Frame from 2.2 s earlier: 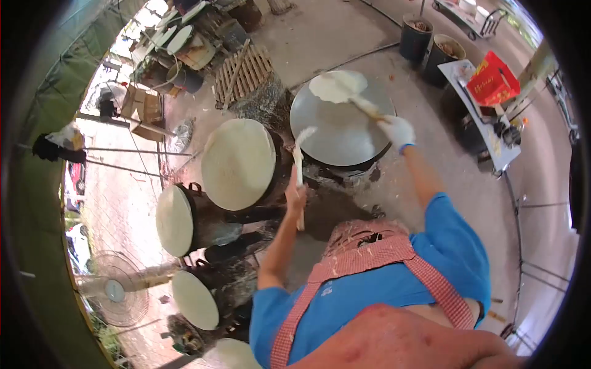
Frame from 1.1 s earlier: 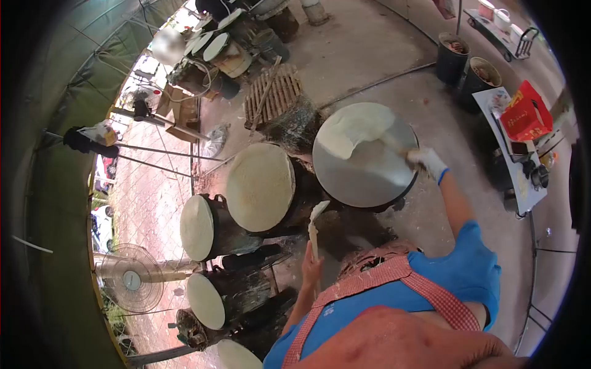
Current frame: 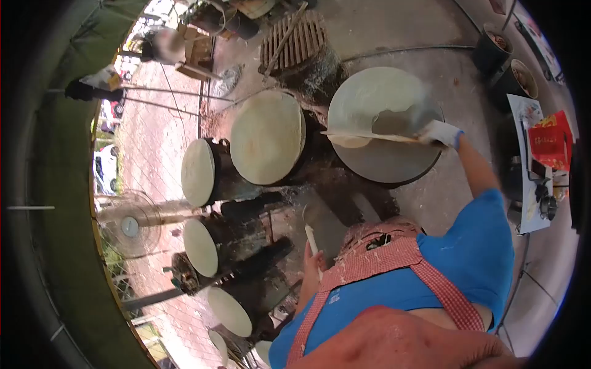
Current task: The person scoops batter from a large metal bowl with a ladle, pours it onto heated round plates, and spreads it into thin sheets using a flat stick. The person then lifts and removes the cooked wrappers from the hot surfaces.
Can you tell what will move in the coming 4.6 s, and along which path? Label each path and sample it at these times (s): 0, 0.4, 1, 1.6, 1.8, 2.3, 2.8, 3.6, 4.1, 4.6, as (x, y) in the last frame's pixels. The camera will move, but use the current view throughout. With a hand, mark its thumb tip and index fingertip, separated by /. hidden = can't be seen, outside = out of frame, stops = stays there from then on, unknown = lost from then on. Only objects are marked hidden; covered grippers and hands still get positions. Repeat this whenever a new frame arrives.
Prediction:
metal ladle with pale handle: (311, 238) (308, 244) (289, 246) (284, 259) (297, 252) (310, 241) (323, 241) (304, 244) (314, 241) (311, 230)
flat wooden spreading stick: (379, 137) (368, 138) (363, 190) (413, 185) (379, 193) (436, 165) (425, 98) (441, 114) (402, 167) (405, 150)
left hand: (321, 254)/(307, 241) (317, 259)/(305, 247) (290, 264)/(291, 252) (285, 275)/(282, 283) (297, 268)/(294, 276) (309, 257)/(303, 265) (321, 257)/(317, 267) (305, 258)/(301, 265) (313, 254)/(309, 262) (309, 246)/(314, 240)
right hand: (425, 143)/(419, 139) (412, 136)/(406, 131) (380, 225)/(385, 220) (412, 219)/(415, 214) (398, 219)/(403, 213) (439, 198)/(441, 192) (438, 129)/(441, 126) (446, 144)/(449, 141) (417, 201)/(417, 195) (429, 174)/(432, 168)

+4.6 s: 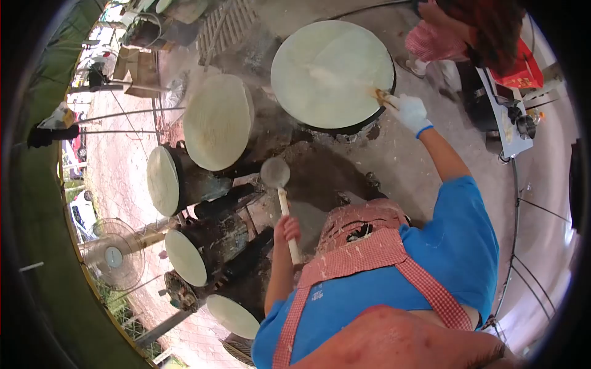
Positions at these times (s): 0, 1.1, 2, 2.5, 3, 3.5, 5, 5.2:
metal ladle with pale handle: (282, 197) (274, 200) (402, 306) outside outside outside (190, 123) (182, 120)
flat wooden spreading stick: (356, 89) (281, 156) (367, 328) (366, 350) outside (302, 352) (223, 110) (220, 114)
left hand: (284, 215)/(288, 208) (277, 214)/(281, 202) (403, 304)/(403, 302) (392, 365)/(396, 365) outside outside (201, 138)/(187, 128) (194, 134)/(182, 123)
right hand: (387, 106)/(390, 100) (342, 176)/(339, 164) (353, 326)/(348, 324) (361, 339)/(352, 336) outside (312, 333)/(313, 322) (254, 130)/(257, 122) (241, 128)/(242, 118)

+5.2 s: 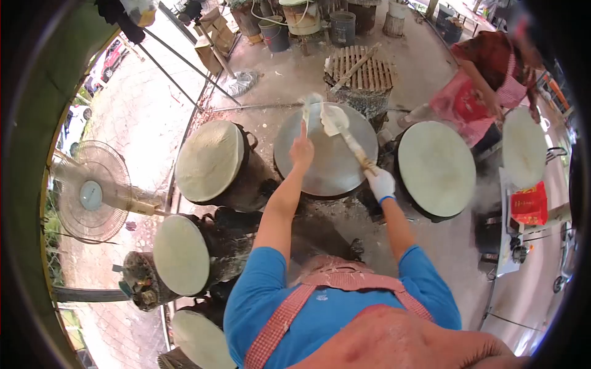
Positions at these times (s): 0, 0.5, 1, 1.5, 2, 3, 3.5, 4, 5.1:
metal ladle with pale handle: (306, 120) (269, 201) (269, 201) (268, 226) (272, 249) (273, 272) (266, 280) (255, 285) (275, 276)
flat wooden spreading stick: (353, 145) (358, 138) (321, 154) (356, 136) (324, 131) (329, 162) (345, 178) (325, 212) (343, 206)
left hand: (307, 143)/(303, 123) (273, 222)/(265, 203) (274, 230)/(265, 211) (279, 246)/(268, 230) (289, 265)/(277, 257) (290, 279)/(283, 278) (282, 290)/(277, 291) (262, 295)/(260, 293) (276, 297)/(282, 285)
right hand: (368, 171)/(370, 162) (367, 172)/(366, 168) (338, 178)/(336, 176) (371, 146)/(367, 146) (355, 138)/(353, 140) (376, 153)/(369, 154) (392, 166)/(393, 166) (345, 238)/(348, 232) (364, 221)/(365, 214)

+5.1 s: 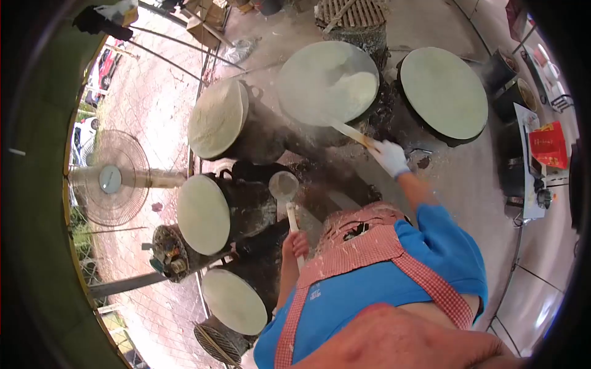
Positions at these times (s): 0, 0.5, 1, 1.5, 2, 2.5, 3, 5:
metal ladle with pale handle: (291, 212) (302, 204) (296, 210) (286, 209) (291, 133) (285, 161) (258, 200) (315, 330)
flat wooden spreading stick: (351, 133) (380, 92) (359, 92) (372, 61) (369, 98) (336, 135) (252, 147) (138, 288)
thin round cooked wrapper: (218, 117) (218, 117) (218, 117) (218, 117) (218, 117) (218, 117) (218, 117) (189, 247)
left hand: (294, 234)/(299, 221) (306, 216)/(302, 227) (299, 222)/(296, 231) (290, 221)/(292, 212) (299, 137)/(294, 147) (291, 168)/(298, 170) (263, 206)/(269, 209) (324, 328)/(321, 326)
right hand: (374, 145)/(374, 138) (392, 122)/(393, 117) (374, 107)/(373, 106) (385, 92)/(387, 91) (394, 118)/(395, 113) (363, 152)/(360, 140) (292, 150)/(295, 140) (141, 288)/(142, 283)

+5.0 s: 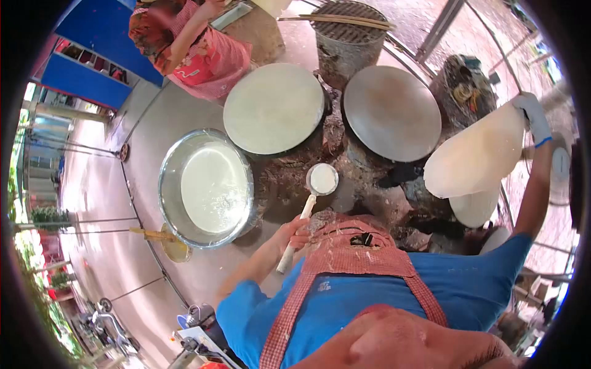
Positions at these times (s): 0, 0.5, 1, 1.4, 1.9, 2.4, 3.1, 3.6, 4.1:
metal ladle with pale handle: (310, 203) (297, 184) (292, 196) (220, 211) (226, 217) (108, 230) (195, 181) (385, 133) (394, 85)
flat wooden spreading stick: (517, 92) outside (283, 40) (245, 119) (238, 198) (160, 161) (257, 181) (447, 186) (446, 139)
thin round cooked wrapper: (476, 152) (417, 27) (353, 19) stops
left hand: (306, 219)/(310, 214) (299, 201)/(303, 198) (295, 216)/(300, 207) (232, 228)/(232, 219) (227, 220)/(227, 223) (110, 233)/(111, 225) (199, 201)/(202, 191) (378, 140)/(383, 141) (380, 104)/(387, 86)
right hand: (515, 97)/(515, 102) outside (320, 48)/(324, 46) (275, 106)/(276, 102) (256, 195)/(264, 186) (209, 175)/(211, 159) (303, 219)/(309, 217) (442, 234)/(443, 233) (440, 173)/(439, 169)

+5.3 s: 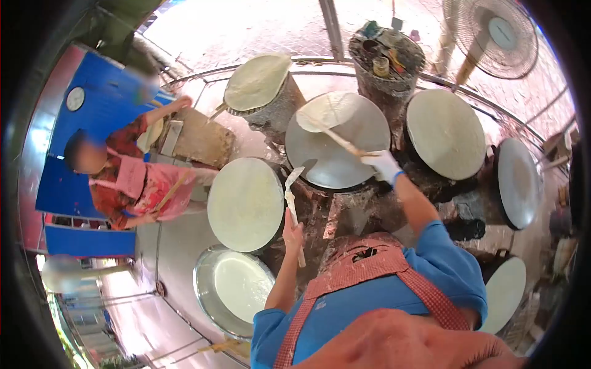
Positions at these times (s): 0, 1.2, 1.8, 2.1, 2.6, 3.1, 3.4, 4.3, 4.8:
metal ladle with pale handle: (291, 203) (310, 250) (312, 260) (316, 267) (305, 282) (295, 293) (297, 293) (310, 271) (319, 261)
flat wooden spreading stick: (337, 138) (357, 124) (315, 137) (354, 144) (410, 170) (382, 196) (368, 190) (384, 141) (369, 106)
left hand: (301, 226)/(287, 210) (319, 261)/(320, 264) (325, 268)/(322, 272) (328, 276)/(326, 281) (313, 293)/(311, 295) (300, 310)/(298, 299) (304, 314)/(302, 300) (315, 285)/(316, 280) (326, 279)/(326, 279)
right hand: (367, 159)/(365, 155) (376, 126)/(371, 127) (357, 126)/(358, 128) (383, 130)/(381, 132) (446, 182)/(441, 179) (392, 222)/(395, 216) (388, 212)/(391, 208) (397, 171)/(399, 166) (387, 128)/(388, 129)

